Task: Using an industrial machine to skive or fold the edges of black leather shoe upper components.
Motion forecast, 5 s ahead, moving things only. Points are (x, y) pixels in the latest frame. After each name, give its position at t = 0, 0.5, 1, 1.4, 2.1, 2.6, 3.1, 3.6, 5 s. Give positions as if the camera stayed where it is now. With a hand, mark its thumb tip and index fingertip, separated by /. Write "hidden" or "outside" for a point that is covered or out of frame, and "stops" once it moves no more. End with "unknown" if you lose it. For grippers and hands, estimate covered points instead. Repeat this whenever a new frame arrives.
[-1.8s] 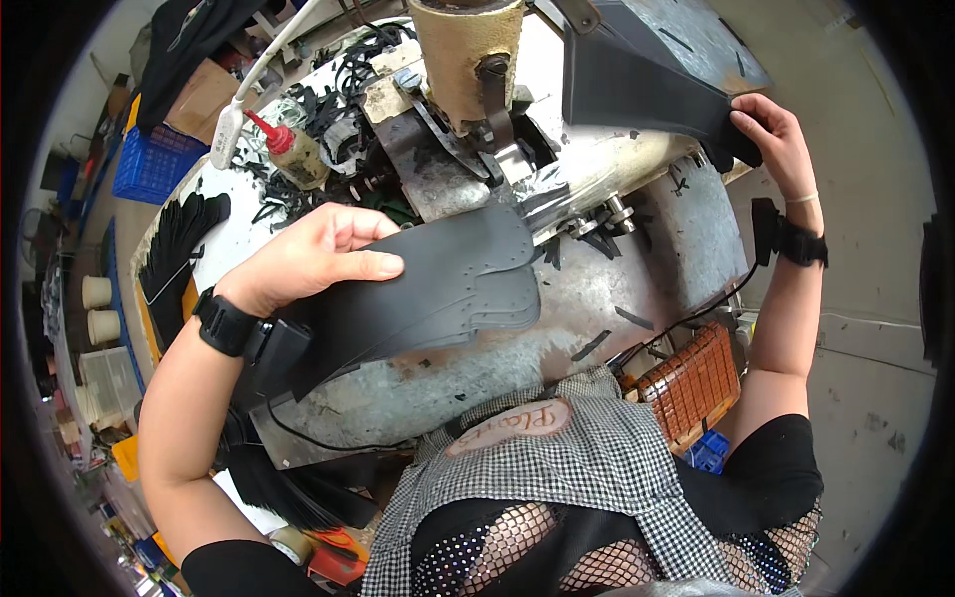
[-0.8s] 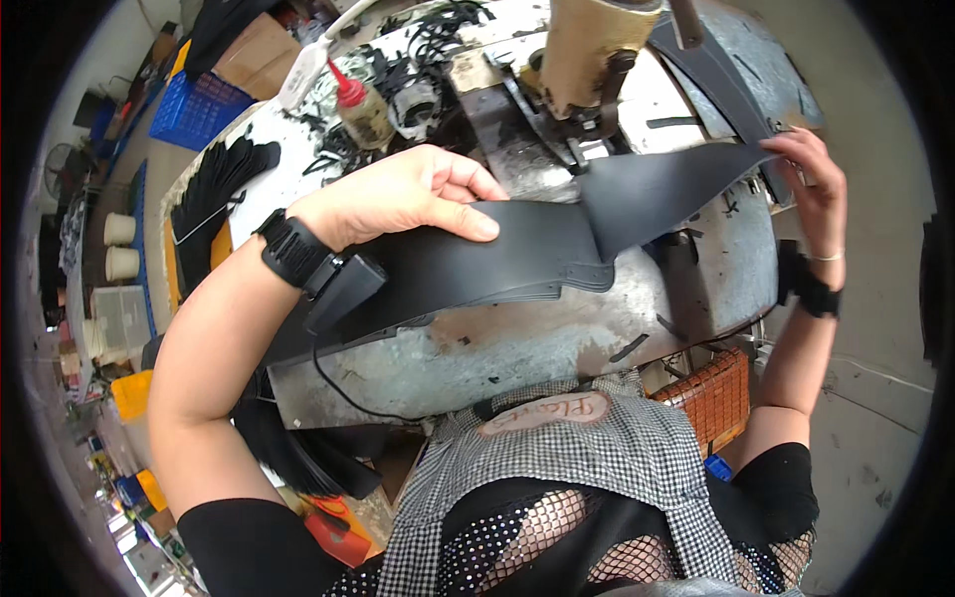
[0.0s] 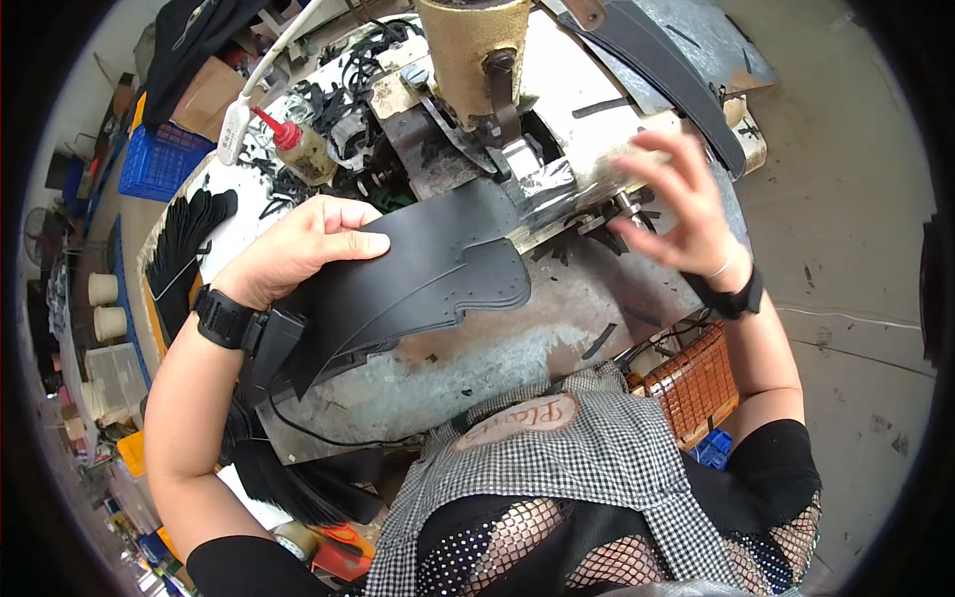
stack of curved black leather pieces: (410, 276) (432, 294) (413, 288) (385, 297) (503, 278) (415, 275) (428, 281) (506, 271) (424, 289)
curved black leather piece: (415, 254) (451, 246) (667, 66) (664, 54) hidden hidden hidden hidden hidden
curved black leather piece: hidden hidden hidden (521, 209) (659, 64) hidden hidden hidden hidden
curved black leather piece: hidden hidden hidden hidden (482, 238) (650, 62) (650, 62) hidden hidden
curved black leather piece: hidden hidden hidden hidden hidden hidden (701, 116) (662, 70) hidden
left hand: (388, 248)/(396, 252) (417, 238)/(418, 243) (392, 262)/(407, 249) (427, 238)/(438, 219) (430, 226)/(441, 218) (388, 255)/(403, 238) (411, 265)/(429, 237) (422, 235)/(435, 222) (400, 248)/(413, 234)
right hand: (628, 214)/(624, 158) (594, 207)/(568, 169) (727, 104)/(733, 86) (655, 155)/(636, 135) (628, 195)/(599, 146) (724, 113)/(728, 76) (734, 115)/(729, 103) (615, 188)/(588, 152) (620, 194)/(597, 140)

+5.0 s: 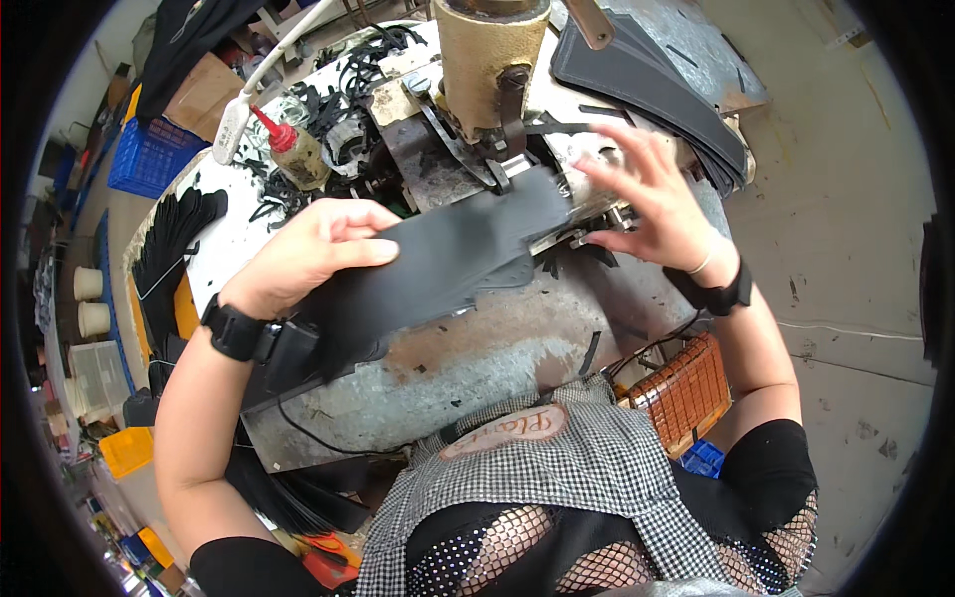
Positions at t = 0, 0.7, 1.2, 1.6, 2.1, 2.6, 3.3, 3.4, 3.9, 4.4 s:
stack of curved black leather pieces: (418, 298) (405, 275) (414, 279) hidden hidden hidden hidden hidden hidden hidden
curved black leather piece: (448, 254) (632, 70) hidden hidden hidden hidden hidden hidden hidden hidden
curved black leather piece: hidden hidden (645, 114) (652, 90) hidden hidden hidden hidden hidden hidden
curved black leather piece: hidden hidden hidden (433, 258) (654, 90) (641, 83) (672, 75) stops
left hand: (396, 257)/(408, 243) (390, 266)/(403, 246) (398, 271)/(410, 255) (402, 251)/(403, 236) (409, 255)/(396, 243) (391, 307)/(386, 294) (393, 236)/(397, 229) (403, 230)/(412, 220) (423, 235)/(431, 210) (450, 219)/(475, 205)
right hand: (613, 209)/(593, 156) (650, 182)/(645, 125) (731, 118)/(727, 102) (618, 213)/(608, 154) (727, 120)/(730, 102) (657, 120)/(654, 64) (752, 113)/(748, 117) (747, 136)/(742, 140) (733, 121)/(723, 119) (727, 127)/(727, 127)

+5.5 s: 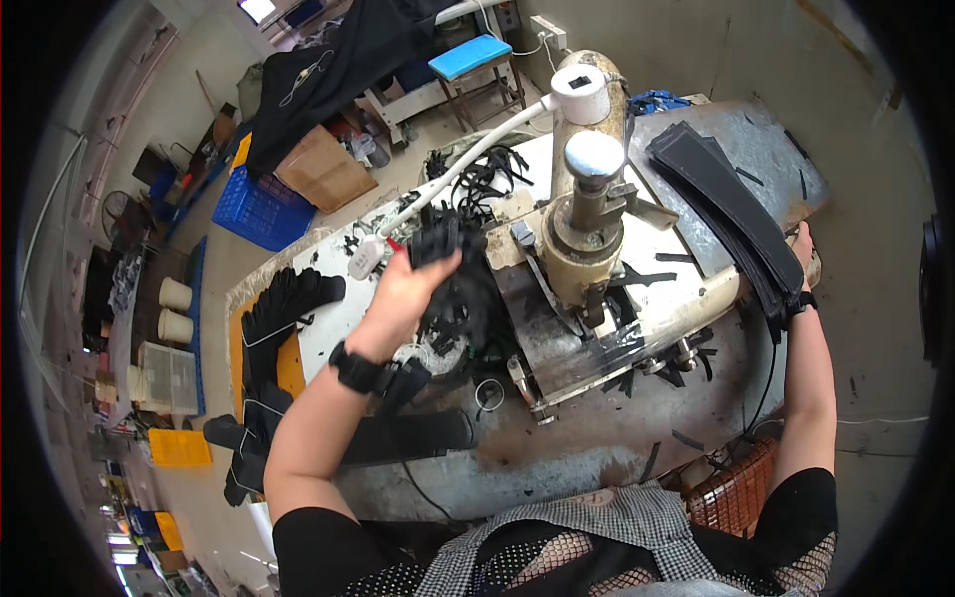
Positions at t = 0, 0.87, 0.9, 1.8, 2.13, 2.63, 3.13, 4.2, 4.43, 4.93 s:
stack of rounded black leather panels: (403, 436) (403, 436) (403, 436) (403, 436) (403, 436) (403, 436) (403, 436) (414, 439) (404, 453) (498, 494)
left hand: (455, 254)/(459, 244) (538, 351)/(552, 333) (540, 351)/(554, 333) (532, 341)/(547, 323) (482, 366)/(474, 334) (476, 331)/(471, 321) (465, 331)/(466, 286) (421, 444)/(413, 410) (438, 456)/(420, 422) (476, 498)/(460, 478)
right hand: (778, 229)/(792, 224) (788, 231)/(788, 225) (789, 232)/(788, 226) (778, 234)/(797, 224) (782, 231)/(799, 221) (785, 228)/(801, 219) (810, 237)/(811, 231) (441, 445)/(424, 407) (432, 451)/(429, 411) (578, 473)/(571, 452)

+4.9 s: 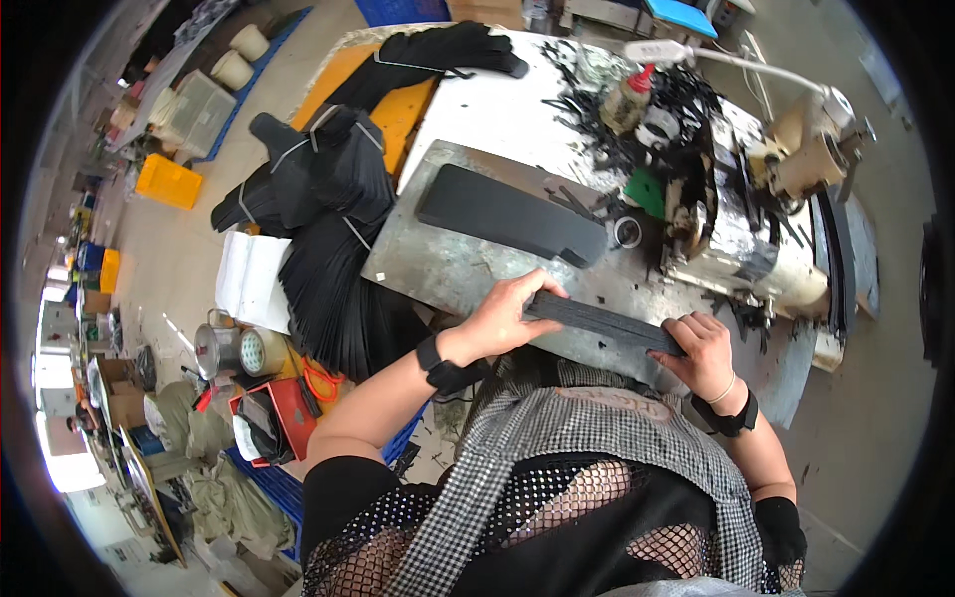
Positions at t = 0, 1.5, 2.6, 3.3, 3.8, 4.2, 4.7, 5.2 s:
stack of rounded black leather panels: (604, 322) (707, 356) (781, 329) (776, 316) (721, 319) (784, 334) (760, 314) (728, 323)
left hand: (553, 325)/(555, 292) (668, 342)/(723, 330) (740, 290)/(738, 273) (734, 260)/(724, 278) (676, 246)/(676, 251) (758, 324)/(761, 283) (708, 247)/(711, 265) (683, 265)/(687, 255)
right hand: (655, 354)/(668, 327) (721, 339)/(689, 337) (804, 348)/(779, 327) (802, 326)/(775, 312) (766, 317)/(735, 309) (805, 359)/(784, 335) (797, 313)/(769, 302) (759, 326)/(732, 317)

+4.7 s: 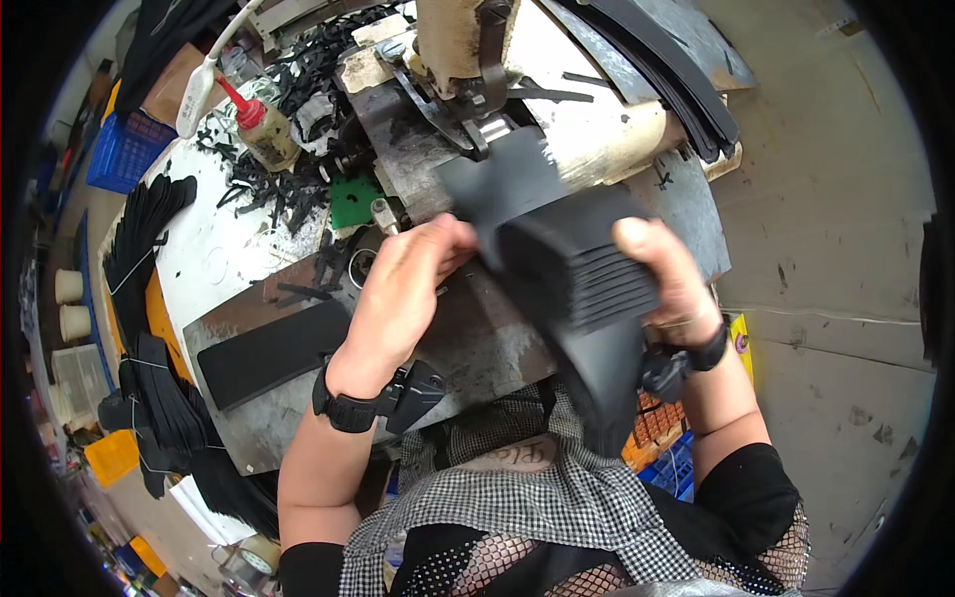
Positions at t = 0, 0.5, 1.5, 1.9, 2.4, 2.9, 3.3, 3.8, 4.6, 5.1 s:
stack of rounded black leather panels: (567, 269) (522, 324) (546, 281) (577, 360) (551, 302) (545, 338) (564, 292) (594, 341) (605, 362) (595, 366)
left hand: (439, 232)/(469, 235) (422, 285)/(427, 257) (422, 231)/(453, 241) (512, 397)/(545, 276) (415, 229)/(447, 245) (463, 334)/(463, 270) (424, 227)/(457, 246) (436, 306)/(449, 313) (434, 281)/(449, 291) (435, 268)/(423, 279)
right hand: (627, 231)/(576, 232) (565, 313)/(522, 313) (598, 241)/(553, 243) (616, 380)/(585, 346) (571, 238)/(534, 260) (566, 341)/(530, 329) (580, 227)/(543, 247) (623, 327)/(591, 327) (632, 336)/(602, 337) (617, 351)/(585, 349)

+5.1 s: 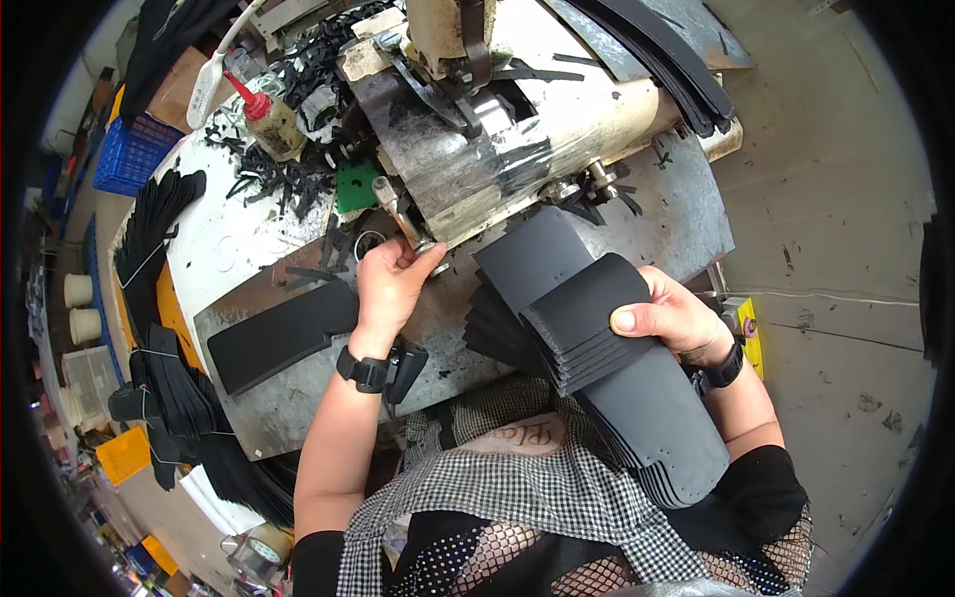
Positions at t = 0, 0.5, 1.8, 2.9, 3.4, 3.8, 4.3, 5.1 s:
stack of rounded black leather panels: (594, 336) (587, 333) (566, 338) (562, 356) (554, 347) (550, 330) (550, 341) (538, 277)
left hand: (439, 249)/(427, 261) (420, 258)/(422, 270) (347, 199)/(355, 204) (329, 147)/(339, 160) (342, 143)/(346, 150) (339, 150)/(340, 152) (359, 234)/(376, 209) (404, 195)/(426, 224)
right hand: (615, 319)/(584, 320) (614, 320)/(579, 320) (583, 319)/(551, 325) (580, 341)/(553, 346) (576, 336)/(549, 342) (564, 317)/(535, 328) (552, 316)/(512, 324) (535, 215)/(505, 235)

